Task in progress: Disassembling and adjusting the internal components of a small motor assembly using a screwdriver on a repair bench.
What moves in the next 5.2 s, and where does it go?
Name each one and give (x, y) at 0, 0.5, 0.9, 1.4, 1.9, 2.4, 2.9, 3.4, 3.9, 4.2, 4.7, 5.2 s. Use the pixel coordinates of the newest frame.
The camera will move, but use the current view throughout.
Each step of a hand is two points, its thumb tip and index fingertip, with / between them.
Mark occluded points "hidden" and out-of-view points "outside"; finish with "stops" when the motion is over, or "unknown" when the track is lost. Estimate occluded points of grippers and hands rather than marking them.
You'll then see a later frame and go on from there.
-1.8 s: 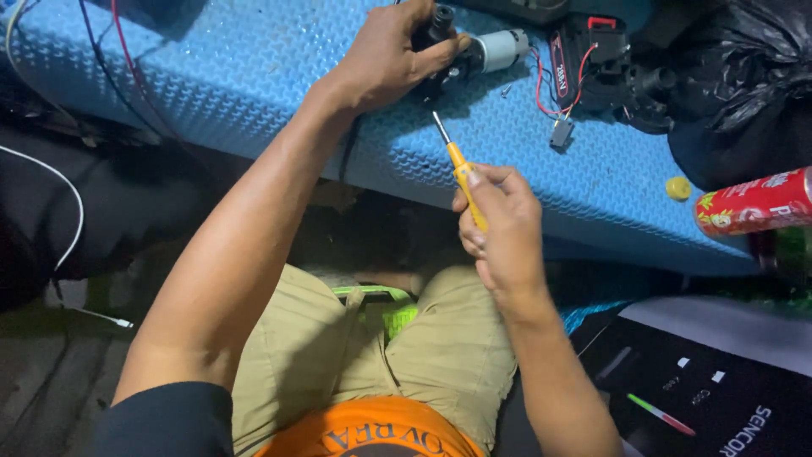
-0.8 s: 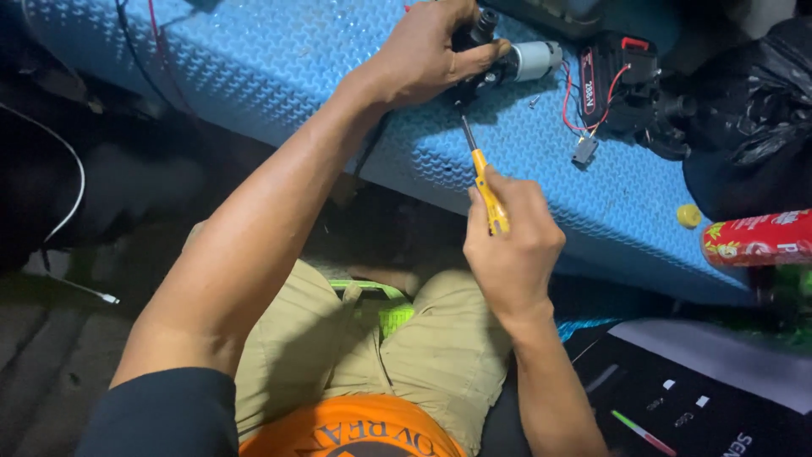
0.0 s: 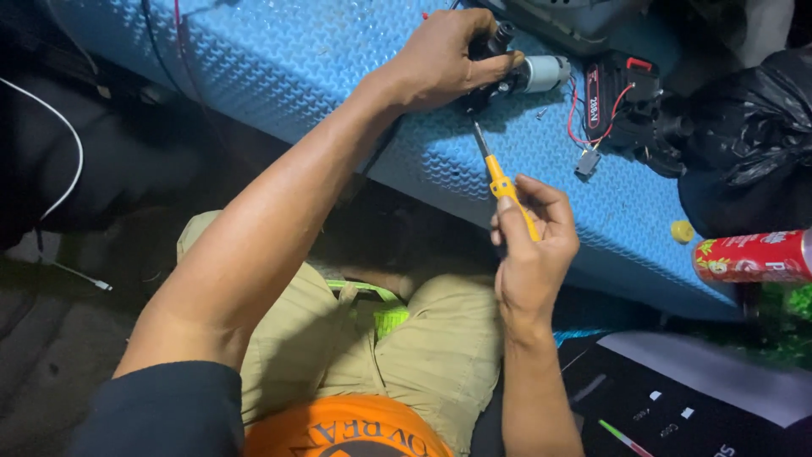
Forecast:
yellow screwdriver: (501, 185) (495, 186) (494, 186) (492, 182) (502, 190) (511, 187) (525, 188) (521, 185) (527, 186) (513, 186) (514, 189) (521, 184)
black pump assembly with silver motor: (511, 76) (510, 75) (510, 78) (509, 76) (510, 74) (516, 77) (529, 74) (524, 73) stops
left hand: (518, 58)/(479, 59) (516, 57)/(478, 53) (519, 61)/(477, 56) (517, 58)/(475, 52) (523, 58)/(475, 58) (524, 60)/(485, 68) (473, 124)/(528, 33) (474, 121)/(516, 42) (471, 120)/(507, 44) stops
right hand: (505, 200)/(518, 184) (494, 196)/(506, 187) (501, 197)/(506, 189) (490, 197)/(494, 185) (512, 228)/(536, 215) (501, 218)/(526, 210) (535, 218)/(546, 209) (524, 218)/(541, 203) (528, 218)/(549, 199) (516, 214)/(529, 210) (527, 218)/(533, 207) (529, 220)/(549, 201)

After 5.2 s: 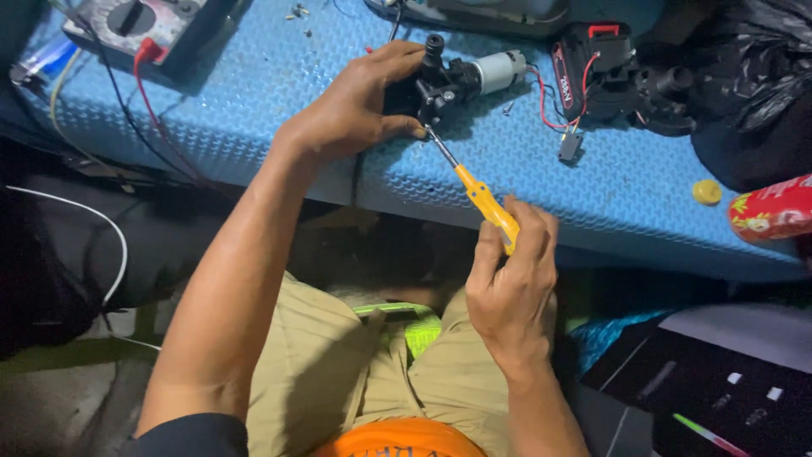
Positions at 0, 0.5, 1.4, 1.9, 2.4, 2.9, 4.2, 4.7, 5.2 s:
yellow screwdriver: (477, 192) (475, 193) (479, 194) (483, 201) (488, 205) (487, 205) (488, 206) stops
black pump assembly with silver motor: (461, 81) (458, 81) (461, 81) (505, 90) stops
left hand: (428, 138)/(440, 54) (427, 138)/(438, 56) (427, 136)/(438, 55) (388, 120)/(377, 67) (430, 156)/(419, 128) (427, 147)/(415, 124) (433, 151)/(422, 129) (431, 153)/(425, 132) (434, 159)/(429, 138)
right hand: (493, 226)/(510, 202) (480, 223)/(497, 205) (489, 228)/(481, 225) (487, 228)/(509, 210) (491, 232)/(491, 227) (503, 233)/(511, 211) (495, 236)/(484, 238) (490, 239)/(489, 234) (492, 246)/(491, 242)

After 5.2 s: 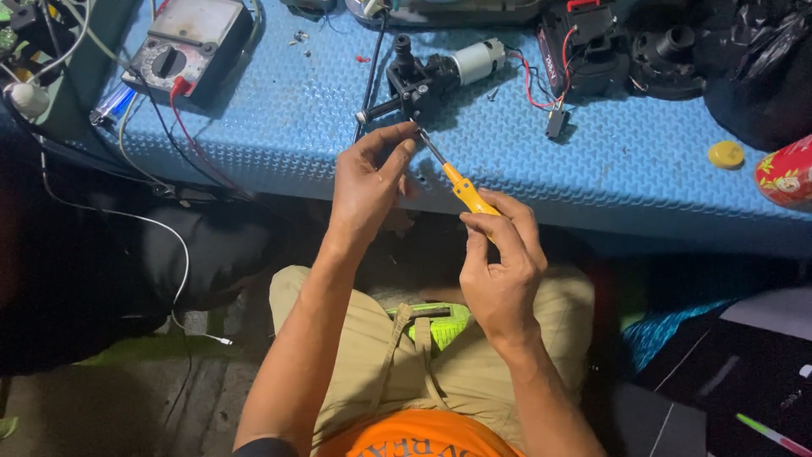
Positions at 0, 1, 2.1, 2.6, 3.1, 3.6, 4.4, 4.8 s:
yellow screwdriver: (463, 189) (544, 174) (549, 199) (564, 209) (582, 220) (573, 222) (484, 214) (487, 190)
small metal screw: (417, 127) (524, 108) stops
left hand: (411, 146)/(410, 129) (467, 131)/(477, 106) (491, 90)/(513, 83) (506, 84)/(516, 81) (488, 68)/(523, 68) (525, 70)/(529, 59) (428, 60)/(434, 50) (421, 66)/(436, 58)
right hand: (470, 223)/(465, 217) (551, 203)/(548, 193) (565, 227)/(565, 220) (578, 239)/(578, 231) (597, 251)/(596, 244) (588, 253)/(589, 243) (489, 232)/(488, 204) (485, 199)/(497, 179)

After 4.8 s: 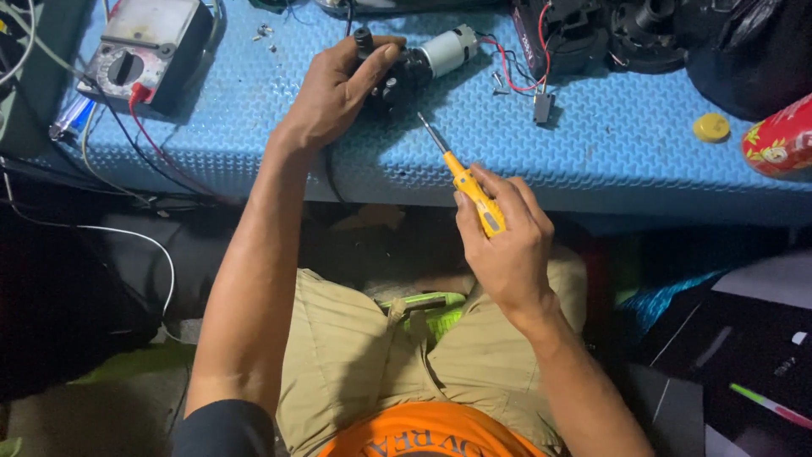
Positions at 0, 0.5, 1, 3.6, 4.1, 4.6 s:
yellow screwdriver: (466, 182) (455, 167) (462, 155) (457, 147) stops
black pump assembly with silver motor: (411, 66) (403, 65) (388, 67) stops
left hand: (389, 55)/(405, 45) (387, 57)/(403, 44) (389, 57)/(401, 48) (391, 54)/(388, 61) stops
right hand: (464, 192)/(475, 170) (453, 177)/(463, 153) (469, 158)/(461, 152) (458, 155)/(456, 145) (460, 162)/(446, 130) (464, 157)/(451, 139)

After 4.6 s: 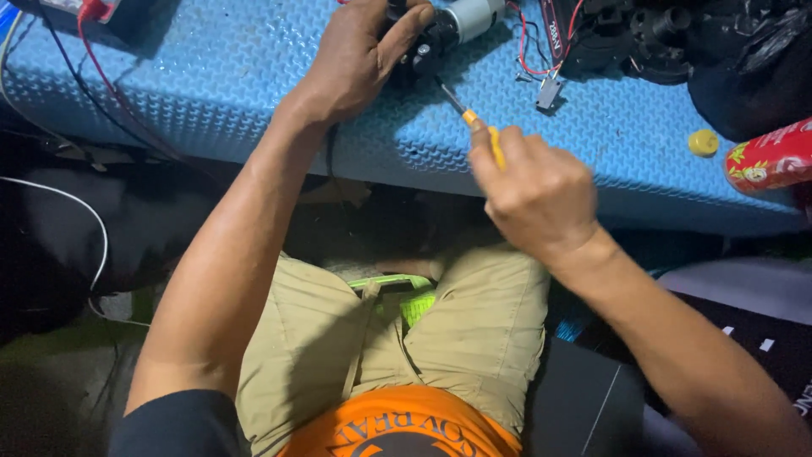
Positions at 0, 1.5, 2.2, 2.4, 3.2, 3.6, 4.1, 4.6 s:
right hand: (491, 145)/(479, 123) (484, 144)/(474, 133) (507, 170)/(518, 164) (491, 178)/(489, 174) (490, 173)/(511, 154) (493, 168)/(487, 166) (512, 167)/(524, 150) (512, 170)/(523, 150)

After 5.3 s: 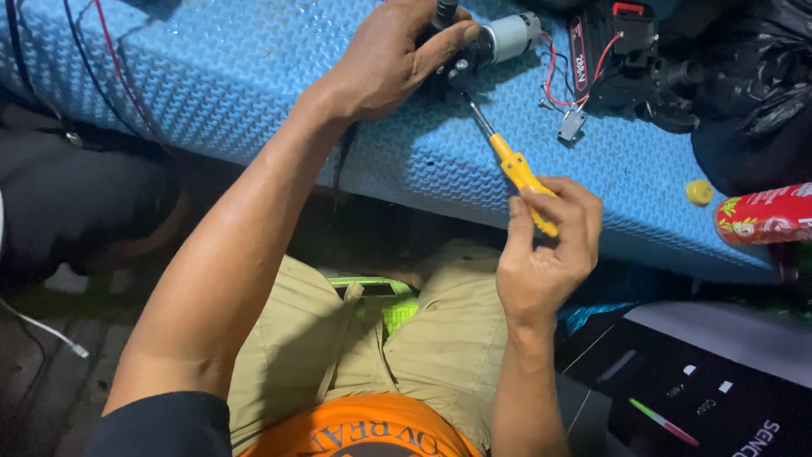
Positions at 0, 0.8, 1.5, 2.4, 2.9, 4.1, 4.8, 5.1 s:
yellow screwdriver: (515, 166) (524, 163) (520, 165) (519, 166) (527, 162) (644, 161) stops
right hand: (524, 196)/(526, 195) (530, 197)/(553, 177) (552, 191)/(554, 177) (543, 197)/(551, 178) (536, 190)/(543, 189) (640, 181)/(652, 176) (541, 139)/(554, 133) (464, 105)/(480, 95)

